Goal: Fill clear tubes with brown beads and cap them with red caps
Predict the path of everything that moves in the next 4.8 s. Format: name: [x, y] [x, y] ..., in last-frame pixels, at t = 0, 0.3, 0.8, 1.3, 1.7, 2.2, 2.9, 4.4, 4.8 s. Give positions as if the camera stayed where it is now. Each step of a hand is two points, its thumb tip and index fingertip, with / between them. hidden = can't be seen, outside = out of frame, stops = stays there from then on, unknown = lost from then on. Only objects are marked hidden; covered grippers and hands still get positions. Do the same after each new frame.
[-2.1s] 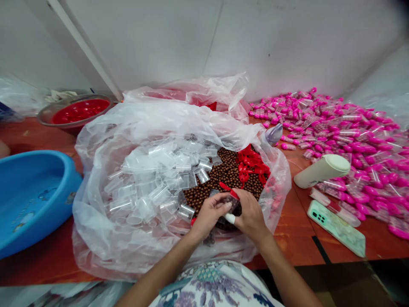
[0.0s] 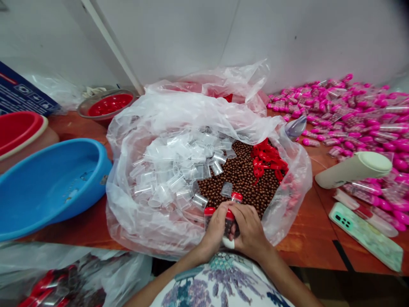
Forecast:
clear plastic tube: [227, 189] [227, 189] [230, 190] [231, 178] [236, 174] [238, 173] [238, 182] [242, 188] [239, 192]
red cap: hidden hidden [262, 170] [261, 175] [265, 177] [262, 178] [262, 177] [252, 175] [244, 182]
left hand: [228, 205]/[236, 205] [219, 196]/[229, 190] [231, 192]/[235, 187] [236, 179]/[236, 180] [240, 175]/[239, 169] [240, 175]/[240, 169] [239, 183]/[240, 174] [242, 194]/[243, 182] [244, 197]/[244, 186]
right hand: [232, 230]/[228, 208] [226, 230]/[226, 203] [261, 177]/[260, 168] [261, 182]/[265, 179] [269, 183]/[270, 182] [266, 187]/[266, 181] [263, 187]/[263, 179] [256, 184]/[253, 174] [250, 195]/[248, 179]

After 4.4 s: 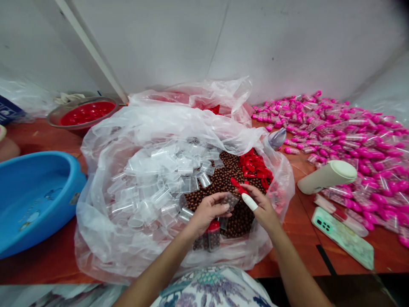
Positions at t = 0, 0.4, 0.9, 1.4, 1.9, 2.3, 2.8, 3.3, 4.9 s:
red cap: [213, 225] [213, 225] [213, 225] [213, 225] [213, 225] [213, 225] [207, 232] [208, 234] hidden
clear plastic tube: [230, 201] [227, 206] [231, 211] [222, 223] [223, 226] [225, 226] [216, 246] [217, 255] hidden
red cap: [239, 187] [232, 195] [235, 200] [223, 208] [225, 213] [223, 211] [214, 233] [216, 243] hidden
red-capped tube of beads: [224, 223] [224, 223] hidden hidden hidden hidden [215, 217] [218, 236] hidden
red-capped tube of beads: [200, 241] [200, 241] hidden hidden hidden [204, 232] [200, 237] [202, 237] hidden
left hand: [230, 207]/[231, 195] [232, 211]/[232, 198] [218, 193]/[232, 200] [222, 197]/[233, 210] [225, 204]/[235, 205] [202, 214]/[212, 209] [207, 255]/[198, 227] unknown
right hand: [244, 196]/[240, 185] [238, 208]/[235, 192] [231, 218]/[234, 195] [227, 228]/[230, 204] [224, 233]/[226, 207] [225, 245]/[225, 216] [223, 223]/[226, 203] [226, 248]/[223, 228] [205, 253]/[192, 248]

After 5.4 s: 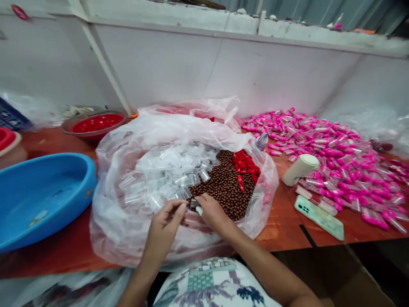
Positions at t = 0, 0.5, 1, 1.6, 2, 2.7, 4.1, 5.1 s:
clear plastic tube: [195, 205] [214, 204] [214, 203] [215, 203] [218, 203] [228, 191] [222, 197] [220, 201]
red cap: [240, 182] [240, 182] [237, 184] [235, 185] [241, 186] [247, 191] [230, 187] [223, 191]
left hand: [186, 211]/[188, 207] [212, 204]/[213, 199] [214, 199]/[215, 196] [214, 200]/[216, 196] [218, 199]/[220, 198] [228, 189]/[228, 187] [221, 199]/[221, 194] [220, 202]/[220, 196]
right hand: [201, 208]/[194, 201] [222, 209]/[216, 200] [239, 187]/[238, 180] [234, 185]/[233, 188] [242, 187]/[240, 185] [249, 192]/[245, 188] [232, 189]/[230, 182] [228, 195]/[222, 187]

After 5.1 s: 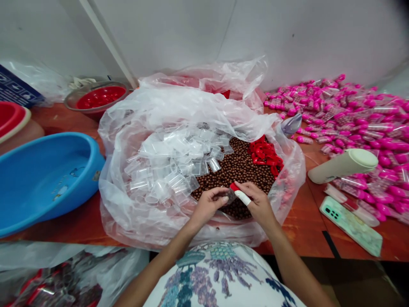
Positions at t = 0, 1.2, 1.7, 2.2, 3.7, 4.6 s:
clear plastic tube: [229, 196] [229, 199] [226, 208] [225, 212] stops
red cap: [235, 187] [232, 189] [229, 197] [226, 201] [226, 201] [228, 197]
left hand: [230, 199]/[231, 191] [228, 202]/[228, 193] [225, 187]/[235, 189] [227, 193]/[235, 190] [225, 189]/[234, 191] [219, 186]/[234, 187]
right hand: [240, 193]/[234, 183] [235, 205]/[232, 186] [229, 213]/[229, 196] [230, 216]/[226, 200] [232, 199]/[226, 196] [226, 218]/[232, 192]

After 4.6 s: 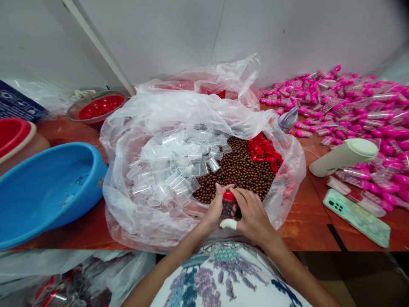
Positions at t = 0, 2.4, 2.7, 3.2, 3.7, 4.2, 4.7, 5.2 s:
clear plastic tube: [227, 210] [220, 219] stops
red cap: [229, 196] [222, 207] stops
clear plastic tube: hidden [233, 176] [231, 177] [227, 178] [225, 178] [226, 179] [228, 194] [224, 198]
red cap: hidden hidden hidden hidden [258, 161] [255, 174] [254, 185] [246, 193]
left hand: [218, 185]/[234, 185] [236, 184]/[233, 168] [232, 185]/[230, 168] [231, 184]/[226, 177] [227, 185]/[224, 175] [227, 187]/[224, 175] [229, 204]/[227, 188] [219, 200]/[222, 192]
right hand: [228, 216]/[231, 190] [302, 169]/[312, 153] [270, 178]/[265, 169] [266, 167]/[258, 157] [262, 166]/[255, 160] [258, 177]/[254, 171] [255, 190]/[252, 179] [253, 201]/[253, 188]

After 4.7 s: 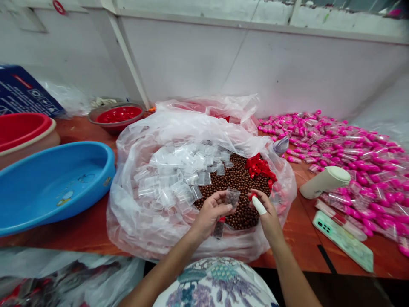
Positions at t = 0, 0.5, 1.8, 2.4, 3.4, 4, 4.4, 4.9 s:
clear plastic tube: [233, 199] [228, 203] [228, 204] [230, 203] [220, 201] [223, 208] [224, 213] [219, 202]
red cap: [253, 196] [246, 203] [234, 196] [233, 194] [223, 192] [228, 199] [227, 202] [222, 192]
left hand: [233, 207]/[231, 194] [224, 205]/[226, 198] [229, 207]/[229, 198] [230, 207]/[230, 198] [216, 185]/[226, 190] [222, 190]/[233, 203] [225, 193]/[231, 212] [218, 185]/[229, 188]
right hand: [254, 199]/[252, 191] [252, 210]/[252, 198] [241, 197]/[235, 193] [231, 211]/[231, 192] [249, 202]/[241, 193] [240, 196]/[235, 192] [232, 207]/[224, 198] [244, 203]/[241, 203]

